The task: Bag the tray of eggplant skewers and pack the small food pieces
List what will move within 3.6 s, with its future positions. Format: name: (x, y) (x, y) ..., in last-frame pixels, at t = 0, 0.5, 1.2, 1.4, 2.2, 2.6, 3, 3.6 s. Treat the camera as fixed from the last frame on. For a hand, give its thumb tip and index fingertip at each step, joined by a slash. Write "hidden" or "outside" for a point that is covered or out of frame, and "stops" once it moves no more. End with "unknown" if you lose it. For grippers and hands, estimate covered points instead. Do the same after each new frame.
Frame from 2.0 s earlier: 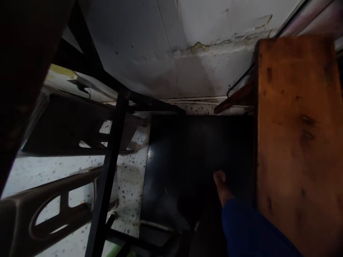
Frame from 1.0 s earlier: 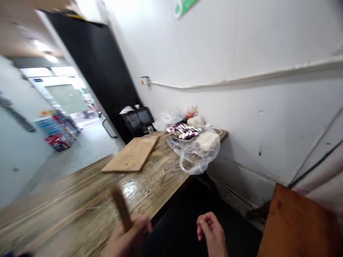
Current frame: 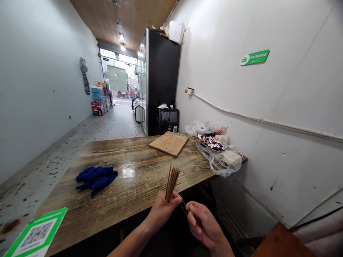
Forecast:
bundle of bamboo skewers: (170, 188) (162, 198) (136, 193) (137, 194) (138, 229) (136, 244) (150, 214) (155, 209)
thin rubber band: (184, 207) (191, 189) (163, 201) hidden hidden hidden (160, 225) (166, 212)
left hand: (183, 199)/(180, 205) (165, 206)/(160, 219) (143, 182)/(140, 188) (145, 183)/(143, 190) (161, 244)/(162, 235) (170, 250)/(163, 256) (148, 211)/(145, 232) (152, 213)/(158, 209)
right hand: (190, 208)/(187, 211) (182, 199)/(186, 191) (156, 218)/(162, 197) (158, 214)/(160, 207) (176, 238)/(172, 239) (174, 246)/(174, 251) (165, 245)/(170, 252) (189, 200)/(173, 195)

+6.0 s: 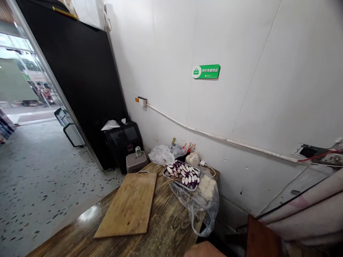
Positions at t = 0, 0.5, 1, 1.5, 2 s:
bundle of bamboo skewers: hidden (209, 158) (200, 137) (183, 140) (177, 137)
translucent plastic bag: (164, 153) (164, 153) (165, 157) (159, 160) (159, 161)

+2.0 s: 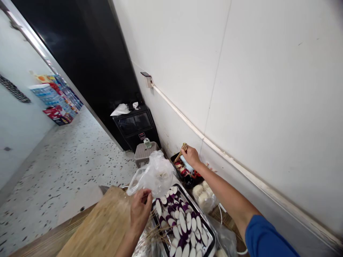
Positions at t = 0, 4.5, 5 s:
bundle of bamboo skewers: (181, 153) (170, 172) (170, 172)
translucent plastic bag: (154, 176) hidden outside
right hand: (183, 150)/(183, 151) outside (128, 221)/(133, 216)

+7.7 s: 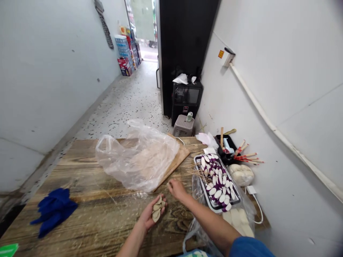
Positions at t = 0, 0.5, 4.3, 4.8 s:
translucent plastic bag: (138, 157) (138, 157) (134, 196) (136, 191)
metal tray of eggplant skewers: (217, 181) (217, 181) (235, 243) (188, 232)
handful of small food scraps: (158, 210) (155, 212) outside (123, 246)
left hand: (160, 197)/(162, 195) (158, 195)/(160, 197) outside/(127, 241) (136, 234)/(134, 236)
right hand: (168, 189)/(168, 186) (159, 208)/(155, 204) outside outside

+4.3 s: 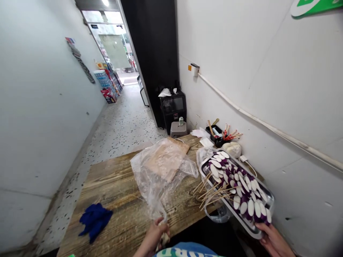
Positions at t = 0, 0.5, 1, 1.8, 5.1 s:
translucent plastic bag: (161, 173) (161, 170) (162, 168) (161, 162) (153, 176)
metal tray of eggplant skewers: (237, 189) (205, 197) (195, 195) (181, 192) (159, 184)
handful of small food scraps: (164, 238) (162, 216) (154, 210) (144, 201) (139, 232)
left hand: (167, 223)/(163, 214) (168, 207)/(167, 209) (160, 198)/(159, 198) (153, 193)/(159, 189) (142, 232)/(139, 226)
right hand: (254, 224)/(257, 220) (232, 217)/(231, 214) unknown

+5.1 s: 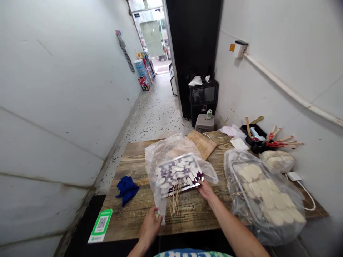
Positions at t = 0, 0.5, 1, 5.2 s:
translucent plastic bag: (174, 166) (170, 168) (160, 167) (267, 196)
metal tray of eggplant skewers: (180, 175) (173, 176) (166, 164) (282, 190)
handful of small food scraps: (158, 215) hidden hidden (161, 191)
left hand: (160, 216)/(158, 209) (166, 221)/(164, 220) (158, 236)/(161, 229) (170, 182)/(170, 181)
right hand: (197, 179)/(196, 178) (189, 182)/(188, 184) (182, 169)/(180, 172) (310, 241)/(317, 235)

